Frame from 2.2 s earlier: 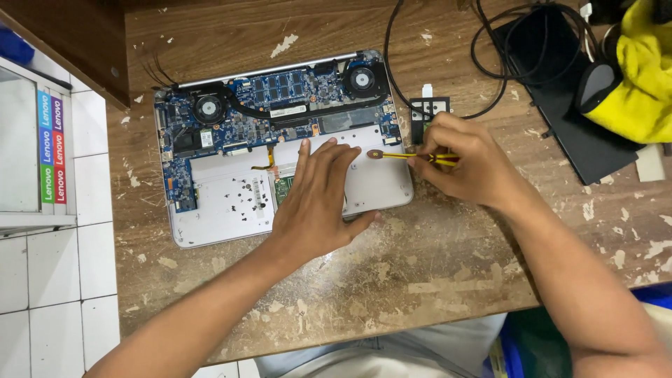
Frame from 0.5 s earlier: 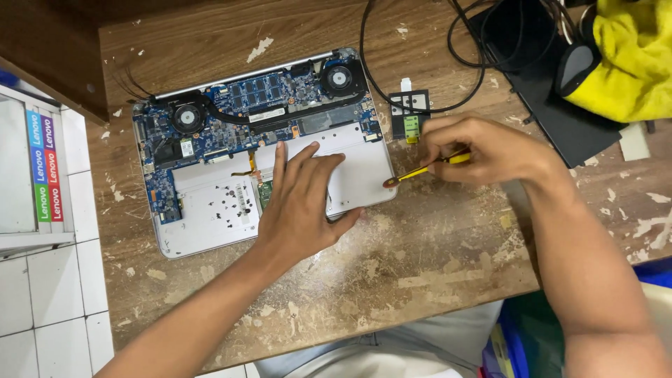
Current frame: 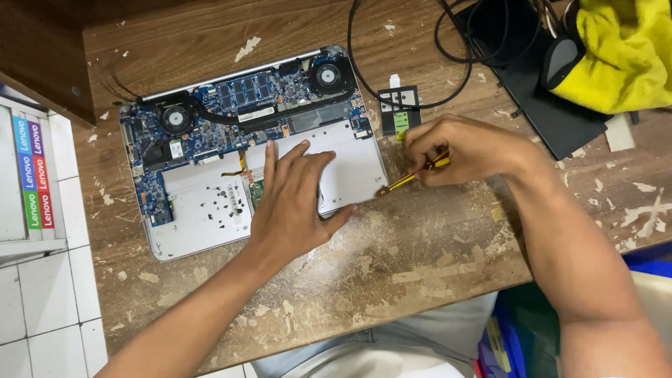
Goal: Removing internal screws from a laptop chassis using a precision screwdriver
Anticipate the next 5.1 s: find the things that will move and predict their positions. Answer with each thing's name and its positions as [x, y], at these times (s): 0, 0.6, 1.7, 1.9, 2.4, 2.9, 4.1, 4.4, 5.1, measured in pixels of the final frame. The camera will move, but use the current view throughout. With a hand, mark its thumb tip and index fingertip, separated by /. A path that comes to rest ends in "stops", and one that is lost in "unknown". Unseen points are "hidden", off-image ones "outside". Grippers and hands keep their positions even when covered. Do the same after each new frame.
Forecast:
small yellow-handled brush tool: [415, 175] [390, 191] [385, 193] [382, 195] [391, 177] [406, 178] [393, 193] [386, 185] [368, 185]
right hand: [425, 178]/[425, 180] [398, 194]/[403, 195] [396, 198]/[398, 196] [396, 199]/[393, 195] [405, 185]/[403, 182] [417, 183]/[420, 182] [400, 197]/[402, 195] [397, 192]/[400, 189] [373, 191]/[379, 187]

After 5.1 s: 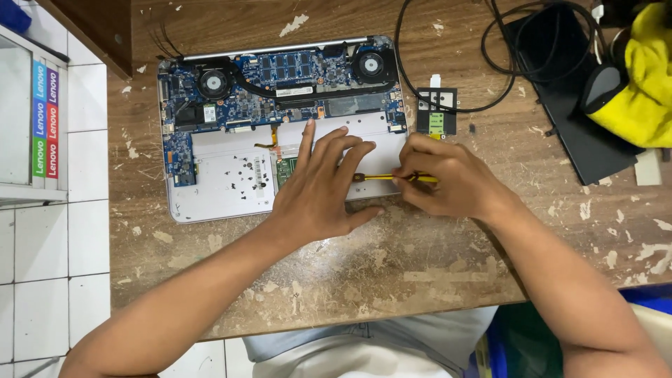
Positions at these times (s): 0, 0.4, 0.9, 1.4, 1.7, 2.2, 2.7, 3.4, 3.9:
small yellow-handled brush tool: [396, 177] [397, 182] [420, 169] [420, 165] [426, 174] [443, 141] [444, 139] [442, 141] [443, 147]
left hand: [376, 211]/[373, 146] [376, 210]/[372, 143] [374, 210]/[371, 146] [374, 203]/[370, 149] [374, 200]/[371, 150] [373, 202]/[367, 161] [379, 213]/[370, 167] [382, 208]/[368, 159] [386, 211]/[367, 158]
right hand: [401, 184]/[407, 181] [407, 194]/[410, 189] [424, 179]/[427, 174] [432, 177]/[431, 172] [442, 183]/[441, 178] [445, 149]/[451, 141] [437, 144]/[444, 137] [435, 147]/[445, 144] [441, 151]/[442, 149]

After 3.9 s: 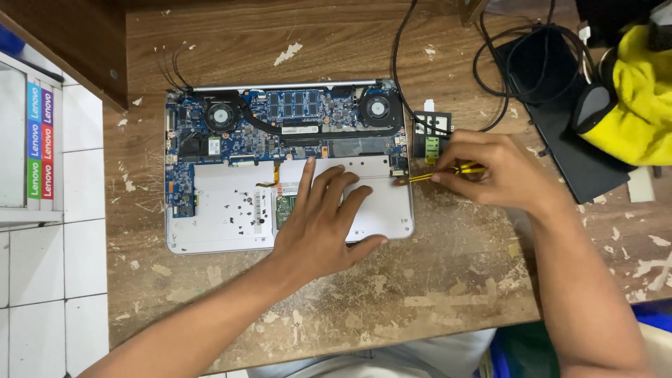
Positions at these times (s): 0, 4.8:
small yellow-handled brush tool: [438, 175] [421, 184]
left hand: [385, 240]/[364, 189] [296, 3]/[282, 8]
right hand: [436, 179]/[437, 177] [421, 186]/[432, 186]

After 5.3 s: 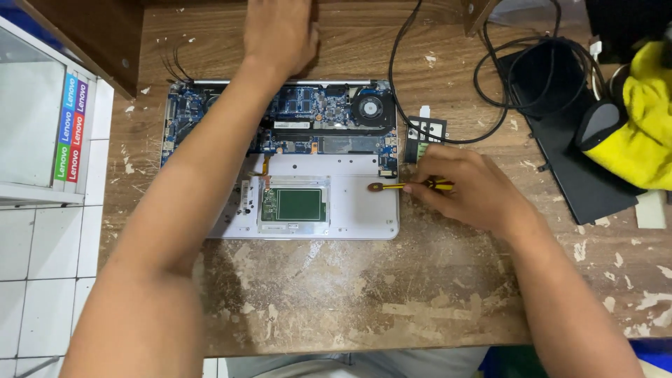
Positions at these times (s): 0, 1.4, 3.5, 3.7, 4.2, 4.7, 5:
small yellow-handled brush tool: [411, 187] [392, 189] [392, 191] [390, 196] [391, 186] [385, 183] [382, 193]
left hand: [316, 24]/[305, 0] [352, 242]/[354, 198] unknown
right hand: [410, 189]/[418, 189] [391, 195]/[400, 193] [391, 195]/[399, 194] [390, 200]/[395, 199] [392, 191]/[401, 190] [386, 188]/[398, 190] [382, 198]/[394, 200]

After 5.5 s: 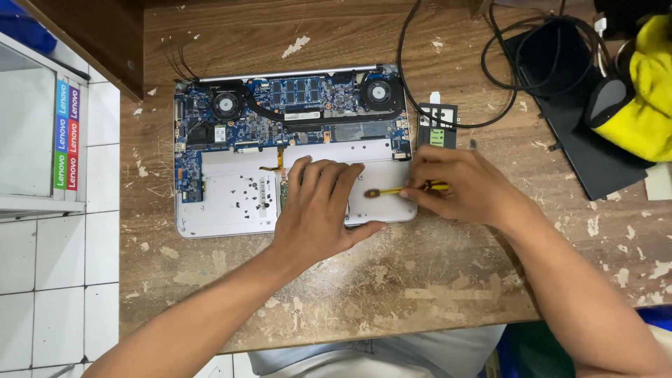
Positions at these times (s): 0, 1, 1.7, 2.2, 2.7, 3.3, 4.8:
small yellow-handled brush tool: [406, 190] [420, 193] [418, 193] [405, 168] [395, 172] [390, 170] [395, 177]
left hand: [381, 226]/[361, 166] [382, 223]/[362, 183] [381, 221]/[364, 180] [378, 220]/[363, 162] stops
right hand: [407, 195]/[417, 193] [419, 202]/[428, 201] [418, 196]/[429, 198] [406, 172]/[417, 173] [398, 173]/[409, 176] [394, 173]/[405, 177] [394, 182]/[408, 183]

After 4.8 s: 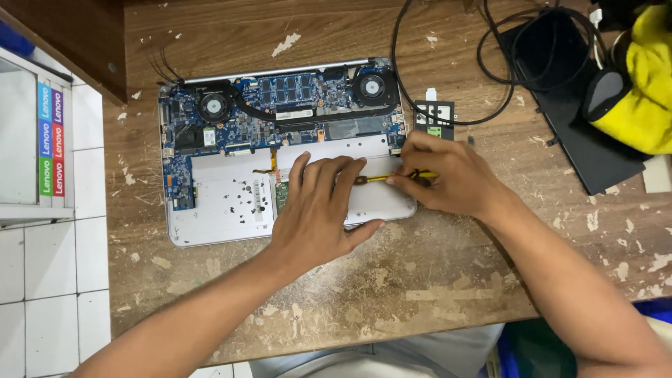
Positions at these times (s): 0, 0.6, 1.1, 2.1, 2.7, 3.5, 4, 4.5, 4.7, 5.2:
small yellow-handled brush tool: [395, 177] [395, 194] [406, 195] [411, 200] [389, 209] [395, 205] [390, 203] [388, 208] [388, 215] [390, 204]
left hand: [377, 223]/[363, 161] [377, 224]/[362, 162] [378, 224]/[362, 167] [379, 224]/[360, 180] stops
right hand: [394, 183]/[408, 183] [394, 195]/[409, 194] [404, 203]/[418, 199] [408, 208]/[421, 204] [390, 213]/[401, 212] [393, 207]/[405, 206] [390, 207]/[403, 206] [390, 213]/[403, 211] [393, 216]/[406, 215] [391, 209]/[407, 207]

